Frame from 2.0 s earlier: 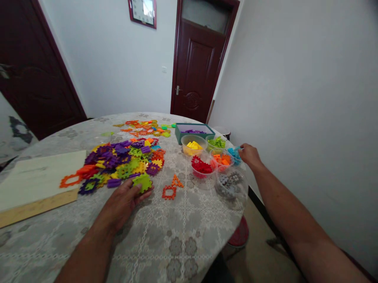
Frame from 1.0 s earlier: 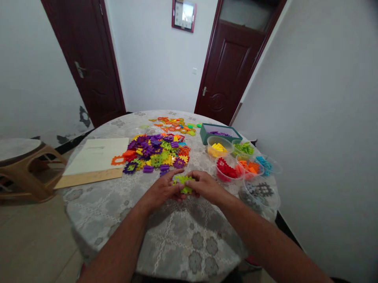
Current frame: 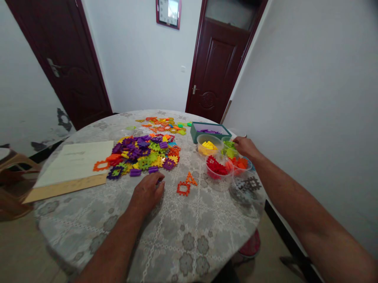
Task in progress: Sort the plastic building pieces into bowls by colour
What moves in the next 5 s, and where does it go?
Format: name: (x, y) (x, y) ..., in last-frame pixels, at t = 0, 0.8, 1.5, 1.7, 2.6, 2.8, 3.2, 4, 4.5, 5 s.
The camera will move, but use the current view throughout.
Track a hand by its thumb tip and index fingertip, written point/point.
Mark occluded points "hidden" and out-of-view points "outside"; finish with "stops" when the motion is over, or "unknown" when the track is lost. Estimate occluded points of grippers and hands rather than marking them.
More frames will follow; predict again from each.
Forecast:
red-orange square frame piece: (183, 189) (183, 189) (183, 189) (183, 189) (183, 189) (183, 189) (183, 189) (179, 188) (184, 180) (185, 173)
orange triangle piece: (191, 180) (191, 180) (191, 180) (191, 180) (191, 180) (191, 180) (191, 180) (185, 186) (182, 191) (182, 187)
left hand: (162, 183)/(164, 180) (165, 186)/(166, 183) (165, 186)/(166, 183) (165, 186)/(166, 183) (165, 186)/(166, 184) (165, 186)/(166, 184) (159, 181)/(161, 178) (173, 191)/(174, 185) (179, 194)/(179, 185) (179, 192)/(176, 190)
right hand: (236, 144)/(234, 142) (231, 151)/(225, 149) (230, 156)/(226, 151) (230, 155)/(226, 154) (238, 142)/(236, 139) (236, 149)/(232, 148) (216, 157)/(213, 155) (181, 192)/(183, 193) (185, 183)/(181, 177) (190, 176)/(186, 168)

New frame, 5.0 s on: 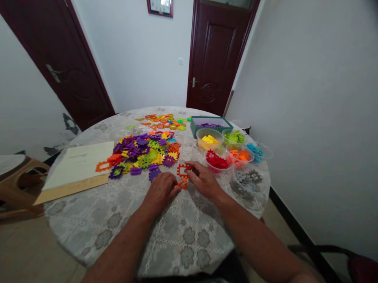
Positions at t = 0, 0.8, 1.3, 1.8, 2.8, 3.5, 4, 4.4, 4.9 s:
orange triangle piece: (183, 183) (179, 179) (180, 182) (178, 178) (198, 172) hidden hidden hidden hidden
left hand: (179, 188)/(177, 186) (172, 181)/(174, 182) (172, 182)/(176, 180) (170, 182)/(175, 178) (165, 178)/(167, 175) (162, 176)/(163, 173) (137, 171)/(137, 167) (115, 173)/(112, 168) (108, 163)/(102, 157)
right hand: (189, 172)/(185, 164) (203, 169)/(196, 166) (211, 164)/(206, 163) (209, 162)/(205, 161) (206, 176)/(199, 171) (252, 143)/(248, 139) unknown

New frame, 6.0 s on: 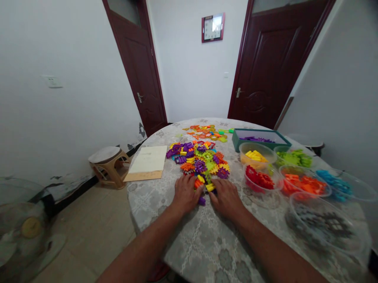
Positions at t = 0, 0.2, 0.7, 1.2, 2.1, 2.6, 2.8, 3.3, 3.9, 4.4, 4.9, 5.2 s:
orange ridged piece: (198, 183) (205, 186) (208, 190) (206, 186) (209, 185) (208, 184) (209, 184) (210, 184) (216, 192) stops
yellow ridged piece: (210, 187) (214, 186) (218, 182) (221, 181) (220, 182) (216, 185) (215, 187) (219, 186) (223, 193) (221, 193) (222, 184) (245, 169)
purple ridged piece: hidden hidden (206, 206) (206, 204) (205, 199) (203, 198) (202, 197) (203, 198) (202, 199) (200, 191) stops
left hand: (201, 186)/(198, 178) (208, 190)/(203, 181) (214, 213)/(207, 186) (206, 194)/(204, 184) (207, 205)/(203, 180) (205, 200)/(201, 179) (204, 199)/(201, 179) (200, 189)/(195, 177) (205, 202)/(205, 185) (201, 193)/(203, 186) (199, 193)/(199, 185) (198, 188)/(197, 179)
right hand: (212, 193)/(211, 182) (214, 191)/(213, 183) (218, 186)/(217, 180) (219, 185)/(218, 179) (220, 186)/(218, 178) (214, 187)/(210, 180) (214, 188)/(209, 185) (218, 187)/(214, 186) (216, 195)/(216, 188) (220, 199)/(217, 192) (222, 190)/(218, 182) (244, 173)/(241, 168)

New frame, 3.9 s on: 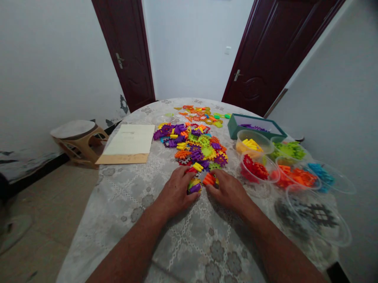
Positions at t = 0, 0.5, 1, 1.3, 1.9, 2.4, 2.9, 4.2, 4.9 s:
orange ridged piece: (209, 181) (207, 180) (207, 182) (207, 182) (207, 182) (207, 182) (207, 182) (300, 163) hidden
yellow ridged piece: (216, 182) (215, 182) (218, 173) (247, 160) (268, 132) hidden hidden hidden hidden
purple ridged piece: (194, 189) (192, 179) (192, 180) (192, 180) (192, 180) (192, 180) (192, 180) (182, 171) (175, 169)
left hand: (197, 191)/(198, 174) (193, 182)/(196, 174) (191, 182)/(191, 173) (191, 177)/(190, 167) (182, 171)/(183, 163) (181, 177)/(185, 168) (182, 178)/(185, 169) (178, 174)/(181, 173) (174, 172)/(176, 171)
right hand: (210, 184)/(209, 176) (213, 189)/(211, 181) (217, 179)/(213, 171) (246, 164)/(243, 158) (270, 136)/(266, 128) (250, 138)/(245, 136) (258, 137)/(253, 135) (311, 162)/(308, 154) (199, 168)/(194, 165)

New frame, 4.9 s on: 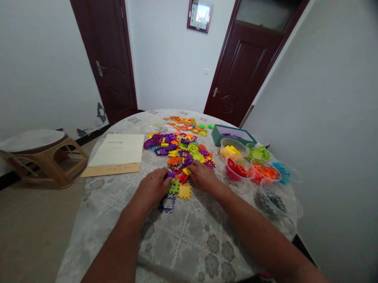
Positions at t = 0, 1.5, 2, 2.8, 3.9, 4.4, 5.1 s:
yellow ridged piece: (187, 171) (186, 172) (216, 149) hidden hidden hidden hidden
red ridged piece: (183, 178) (183, 178) (183, 178) (180, 176) (241, 163) hidden hidden
purple ridged piece: (171, 175) (170, 176) (167, 174) (162, 175) (159, 178) (159, 178) (166, 178)
left hand: (170, 178)/(172, 178) (170, 179)/(170, 180) (168, 177)/(167, 180) (160, 178)/(162, 177) (160, 180)/(160, 180) (159, 182)/(161, 181) (167, 178)/(168, 177)
right hand: (192, 173)/(187, 171) (187, 176)/(188, 172) (218, 152)/(218, 152) (183, 184)/(174, 180) (243, 164)/(242, 162) (210, 179)/(207, 176) (190, 200)/(186, 191)

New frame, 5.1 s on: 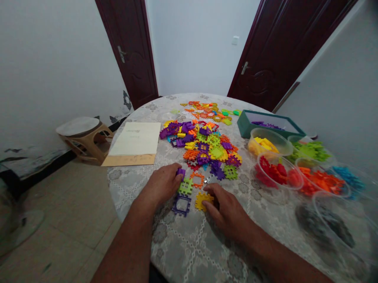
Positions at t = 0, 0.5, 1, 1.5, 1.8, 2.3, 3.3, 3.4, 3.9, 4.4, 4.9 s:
yellow square tile: (203, 201) (205, 198) (209, 192) (206, 193) (206, 194) (268, 150) hidden hidden hidden hidden hidden
lime green toothed piece with hole: (185, 186) (185, 186) (187, 184) (185, 185) (186, 182) (191, 166) (211, 183) (224, 172) (230, 172) (232, 175) (270, 139)
left hand: (182, 173)/(183, 171) (183, 176)/(180, 168) (186, 191)/(187, 179) (183, 191)/(184, 180) (185, 186)/(186, 180) (192, 170)/(190, 170) (207, 184)/(211, 181) (202, 177)/(204, 173) (170, 161)/(170, 157) (178, 174)/(178, 164) (179, 171)/(178, 162)
right hand: (207, 203)/(203, 192) (204, 200)/(198, 193) (210, 195)/(202, 188) (210, 194)/(202, 185) (209, 193)/(203, 186) (270, 151)/(262, 145) (218, 184)/(216, 179) (231, 175)/(230, 172) (234, 170)/(234, 171) (232, 174)/(232, 170) (275, 144)/(269, 136)

